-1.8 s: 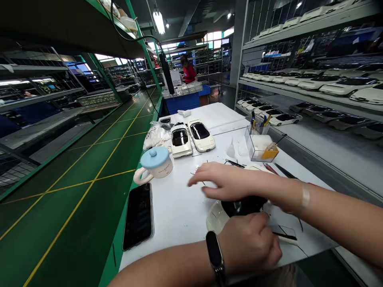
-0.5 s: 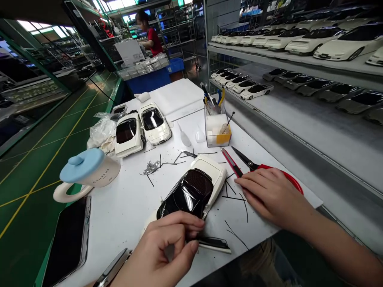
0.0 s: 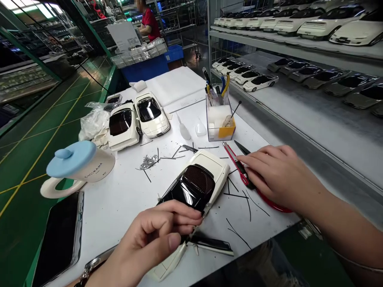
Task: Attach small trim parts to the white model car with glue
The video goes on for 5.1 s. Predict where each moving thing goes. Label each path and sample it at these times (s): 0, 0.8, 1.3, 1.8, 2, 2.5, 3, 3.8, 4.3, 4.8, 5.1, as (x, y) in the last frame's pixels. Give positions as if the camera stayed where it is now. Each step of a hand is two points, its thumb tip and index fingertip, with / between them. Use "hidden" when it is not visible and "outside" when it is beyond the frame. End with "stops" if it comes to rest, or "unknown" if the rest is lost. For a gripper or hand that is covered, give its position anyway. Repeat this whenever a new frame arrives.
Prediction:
white model car with black roof: (191, 190) (188, 196) (180, 218) (178, 224) (177, 224) (177, 223) (178, 222) (176, 222) (176, 204) (171, 212) (175, 209)
small translucent glue bottle: (184, 131) (176, 126) (288, 180) (232, 207) (230, 206) (228, 205) (228, 206) (209, 149) (182, 131) stops
black metal tweezers: (190, 148) (190, 148) (190, 148) (190, 148) (190, 148) (190, 148) (190, 148) (190, 148) (190, 148) (183, 151) (216, 133)
left hand: (181, 229)/(164, 259) (185, 247)/(157, 261) (176, 225)/(154, 245) (176, 225)/(157, 243) (176, 225)/(156, 244) (176, 226)/(157, 244) (177, 225)/(156, 245) (177, 237)/(153, 252) (193, 275)/(162, 286) (197, 285)/outside (198, 275)/outside
right hand: (249, 169)/(239, 161) (176, 131)/(180, 132) (287, 178)/(282, 176) (215, 207)/(226, 215) (214, 207)/(225, 214) (212, 205)/(224, 215) (214, 206)/(225, 214) (207, 153)/(220, 145) (185, 136)/(183, 126) (187, 151)/(186, 150) (206, 156)/(204, 144)

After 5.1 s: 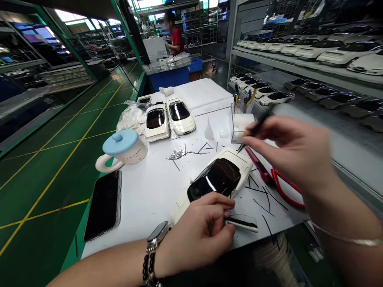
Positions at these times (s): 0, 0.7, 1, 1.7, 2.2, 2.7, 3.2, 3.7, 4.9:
black metal tweezers: (256, 128) (281, 209) (281, 210) (277, 217) (276, 217) (276, 218) (279, 219) stops
left hand: (234, 231)/(213, 239) (230, 215)/(212, 232) (230, 214)/(212, 232) (239, 231)/(226, 204) (242, 232)/(227, 201) (248, 239)/(226, 204) stops
right hand: (247, 143)/(247, 134) (265, 201)/(275, 208) (266, 201)/(278, 210) (261, 209)/(274, 215) (260, 209)/(273, 215) (259, 212)/(272, 217) (263, 211)/(276, 218) stops

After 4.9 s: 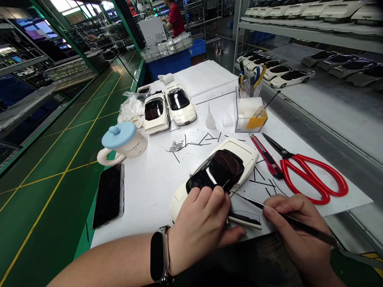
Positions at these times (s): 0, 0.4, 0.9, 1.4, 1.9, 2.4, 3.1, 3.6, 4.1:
black metal tweezers: (286, 218) (286, 219) (286, 219) (286, 219) (286, 219) (285, 219) (286, 220) (281, 216) (276, 213)
left hand: (247, 235)/(226, 198) (247, 235)/(226, 199) (247, 235)/(226, 199) (247, 235)/(226, 200) (247, 235)/(226, 200) (247, 236)/(226, 200) (246, 234)/(226, 200) (240, 228)/(226, 196) (240, 227)/(226, 196)
right hand: (268, 209)/(282, 216) (267, 210)/(282, 217) (267, 211)/(282, 218) (267, 211)/(281, 218) (266, 212)/(280, 218) (266, 212)/(280, 218) (267, 212)/(281, 217) (265, 208)/(278, 215) (259, 204)/(272, 211)

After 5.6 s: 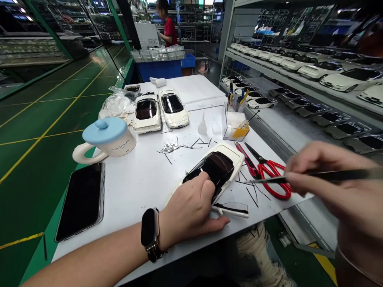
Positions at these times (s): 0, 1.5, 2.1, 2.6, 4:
black metal tweezers: (314, 177) (279, 196) (276, 196) (347, 134) (234, 161)
thin black trim strip: hidden (231, 186) (231, 185) (286, 123) hidden
left hand: (227, 216)/(213, 201) (222, 211)/(213, 204) (222, 212)/(212, 203) (218, 190)/(216, 185) (217, 206)/(224, 170)
right hand: (289, 168)/(299, 168) (248, 188)/(256, 181) (246, 189)/(252, 182) (312, 116)/(327, 109) (223, 167)/(222, 162)

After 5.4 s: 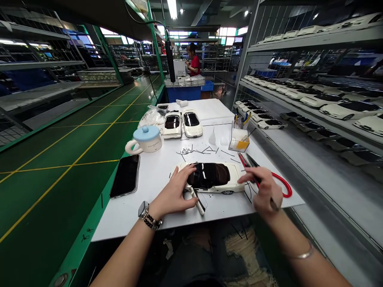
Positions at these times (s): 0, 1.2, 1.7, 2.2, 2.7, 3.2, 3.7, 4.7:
black metal tweezers: (262, 188) (226, 211) (226, 211) (260, 213) (240, 171) (244, 202) (262, 193) (229, 163)
left hand: (196, 197)/(199, 169) (196, 198)/(199, 169) (198, 201)/(198, 170) (206, 184)/(198, 170) (216, 187)/(201, 166) (196, 179)/(189, 161) (210, 196)/(195, 168) (206, 196)/(195, 167)
right hand: (262, 184)/(243, 171) (225, 208)/(220, 210) (224, 207)/(217, 209) (267, 220)/(260, 211) (236, 169)/(232, 169) (231, 216)/(233, 211) (267, 227)/(253, 210) (220, 174)/(218, 174)

